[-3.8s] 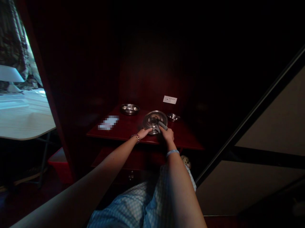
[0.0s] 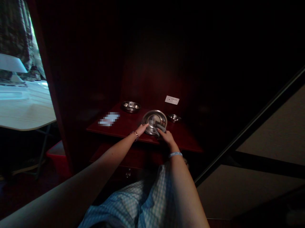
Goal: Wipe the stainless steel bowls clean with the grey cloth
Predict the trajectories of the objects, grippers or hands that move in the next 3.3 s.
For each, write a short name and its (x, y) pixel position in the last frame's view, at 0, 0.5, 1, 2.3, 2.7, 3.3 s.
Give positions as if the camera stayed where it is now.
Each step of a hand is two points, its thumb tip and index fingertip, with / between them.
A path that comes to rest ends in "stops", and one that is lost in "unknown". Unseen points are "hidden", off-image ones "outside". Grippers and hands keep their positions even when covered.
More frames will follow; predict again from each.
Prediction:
left hand: (150, 123)/(150, 124) (152, 125)/(152, 126) (153, 126)/(153, 126) (155, 130)/(154, 126) stops

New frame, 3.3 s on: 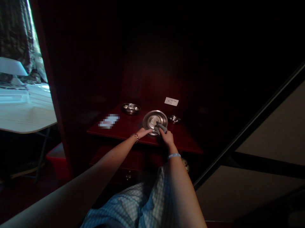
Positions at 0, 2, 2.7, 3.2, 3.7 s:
right hand: (159, 128)/(160, 132) (159, 128)/(161, 130) (158, 127)/(160, 129) (157, 127)/(159, 129) (165, 126)/(167, 127)

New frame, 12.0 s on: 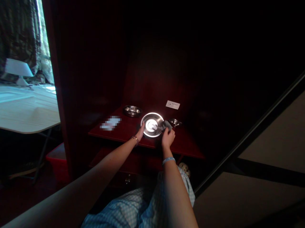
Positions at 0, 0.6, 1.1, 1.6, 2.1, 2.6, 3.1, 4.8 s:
grey cloth: (167, 125) (162, 130) (158, 133) (161, 130) (169, 129) (162, 126) (164, 127) (165, 131)
left hand: (144, 121)/(146, 121) (145, 120)/(146, 122) (147, 122)/(150, 124) (150, 125)/(151, 127) (149, 123)/(149, 127) (141, 120)/(146, 125) (146, 123)/(145, 127) unknown
right hand: (168, 128)/(167, 127) (159, 130)/(158, 133) (155, 132)/(154, 134) (158, 130)/(157, 134) (167, 130)/(169, 127) (164, 132)/(164, 122) (165, 133)/(166, 122) (172, 132)/(169, 128)

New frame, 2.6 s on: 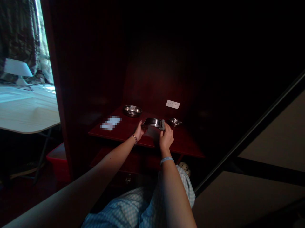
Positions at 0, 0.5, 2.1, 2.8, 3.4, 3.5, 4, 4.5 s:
large stainless steel bowl: (153, 125) (155, 126) hidden (153, 132) stops
grey cloth: (163, 125) (164, 126) (165, 130) (163, 130) (161, 128) (160, 129) (161, 128) (169, 126)
right hand: (164, 132)/(164, 121) (165, 132)/(166, 122) (172, 131)/(169, 128) (167, 132)/(167, 126) (161, 129)/(165, 126) (158, 129)/(165, 126) (160, 131)/(166, 125) (170, 131)/(171, 127)

